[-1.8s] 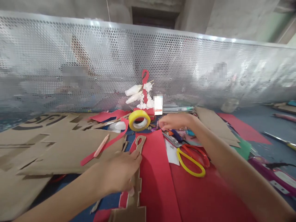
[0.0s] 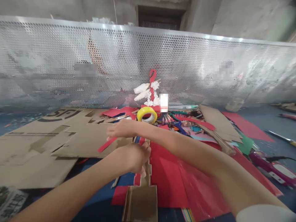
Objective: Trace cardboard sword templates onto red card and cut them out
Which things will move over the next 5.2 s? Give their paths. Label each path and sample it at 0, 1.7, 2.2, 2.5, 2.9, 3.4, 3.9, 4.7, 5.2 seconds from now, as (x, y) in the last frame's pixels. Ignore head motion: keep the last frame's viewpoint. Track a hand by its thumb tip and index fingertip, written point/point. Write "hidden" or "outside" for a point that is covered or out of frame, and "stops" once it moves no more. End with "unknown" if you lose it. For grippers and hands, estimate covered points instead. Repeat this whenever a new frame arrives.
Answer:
pink marker pen: (109, 137) (141, 172) (141, 166) (141, 163) (137, 168) (137, 153) (139, 142) (140, 134) (143, 128)
left hand: (141, 177)/(151, 152) (139, 162)/(150, 150) unknown
right hand: (111, 139)/(112, 136) (140, 184)/(146, 187) unknown

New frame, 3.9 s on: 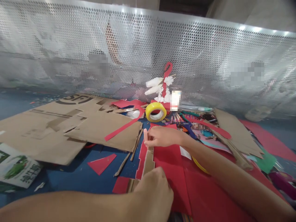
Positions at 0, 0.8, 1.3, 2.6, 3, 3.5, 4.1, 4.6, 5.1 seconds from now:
pink marker pen: (146, 137) (146, 130) (150, 124) (149, 127) (147, 124) (147, 122) (146, 120) stops
left hand: (160, 196)/(160, 197) (150, 180)/(148, 174) (147, 176)/(148, 173) (145, 175)/(153, 157) (145, 176)/(153, 156) (145, 177)/(153, 157) (144, 174)/(153, 156) (146, 172)/(150, 155) (151, 156)/(155, 138)
right hand: (148, 144)/(156, 145) (149, 137)/(155, 139) (150, 128)/(155, 132) (148, 131)/(152, 131) (146, 126)/(152, 130) (147, 129)/(152, 132) (147, 125)/(151, 127) stops

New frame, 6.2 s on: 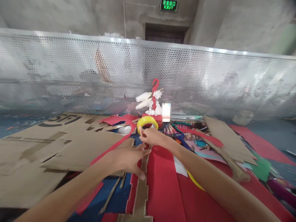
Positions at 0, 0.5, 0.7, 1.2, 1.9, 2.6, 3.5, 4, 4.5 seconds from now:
pink marker pen: (142, 132) (143, 130) (145, 130) (145, 130) (147, 130) (152, 130) (157, 136) (156, 144) (154, 151)
right hand: (141, 138)/(144, 140) (144, 136)/(146, 138) (145, 135)/(148, 141) (145, 136)/(148, 141) (147, 135)/(149, 141) (151, 135)/(152, 142) (157, 137)/(160, 144) (155, 146)/(156, 151) (153, 151)/(154, 153)

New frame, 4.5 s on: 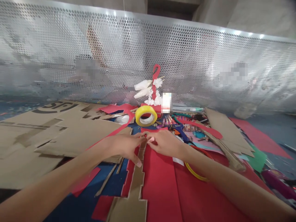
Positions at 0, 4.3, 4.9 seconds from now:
pink marker pen: (151, 140) (149, 158) (150, 158)
right hand: (151, 140)/(152, 143) (146, 168)/(143, 173) (148, 167)/(146, 173)

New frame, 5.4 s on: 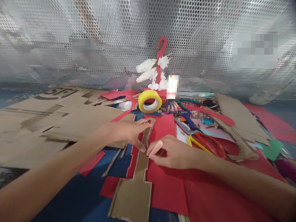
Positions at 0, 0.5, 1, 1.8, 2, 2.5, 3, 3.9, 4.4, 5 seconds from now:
pink marker pen: (156, 149) (161, 154) (162, 169) (163, 166) (161, 167) (159, 166) (156, 167) (170, 136) (169, 126) (232, 115)
cardboard sword template: (140, 171) (140, 171) (140, 171) (140, 171) (140, 171) (140, 171) (140, 171) (137, 173) (133, 170) (128, 167)
red card sheet with notched corner: (164, 171) (164, 171) (164, 171) (164, 171) (164, 171) (164, 171) (164, 171) (164, 171) (160, 162) (195, 146)
left hand: (142, 150)/(155, 127) (142, 151)/(154, 126) (143, 153)/(153, 126) (144, 152)/(152, 128) (144, 154)/(153, 129) (145, 153)/(154, 127) (144, 153)/(152, 127) (145, 146)/(145, 140) unknown
right hand: (153, 156)/(152, 163) (156, 161)/(152, 162) (155, 177)/(149, 180) (156, 176)/(148, 180) (153, 179)/(145, 180) (148, 180)/(149, 187) (149, 180)/(150, 187) (167, 145)/(163, 138) (164, 137)/(160, 127) (216, 118)/(216, 118)

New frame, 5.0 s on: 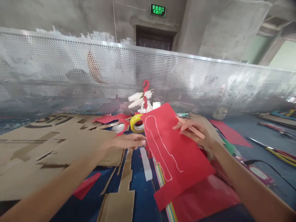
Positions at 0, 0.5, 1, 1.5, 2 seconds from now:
pink marker pen: (191, 128) (170, 118) (151, 153) stops
red card sheet with notched corner: (172, 151) (158, 138) (123, 121) (119, 126) (117, 127)
scissors with yellow and red handles: (181, 152) (181, 152) (181, 152) (182, 158) (178, 153)
left hand: (146, 144)/(146, 145) (155, 153)/(151, 158) (141, 132)/(141, 136) (140, 133)/(142, 136) (139, 134)/(142, 139)
right hand: (182, 131)/(181, 131) (164, 122)/(160, 120) (168, 129)/(164, 126) (165, 143)/(160, 140) (176, 153)/(177, 149)

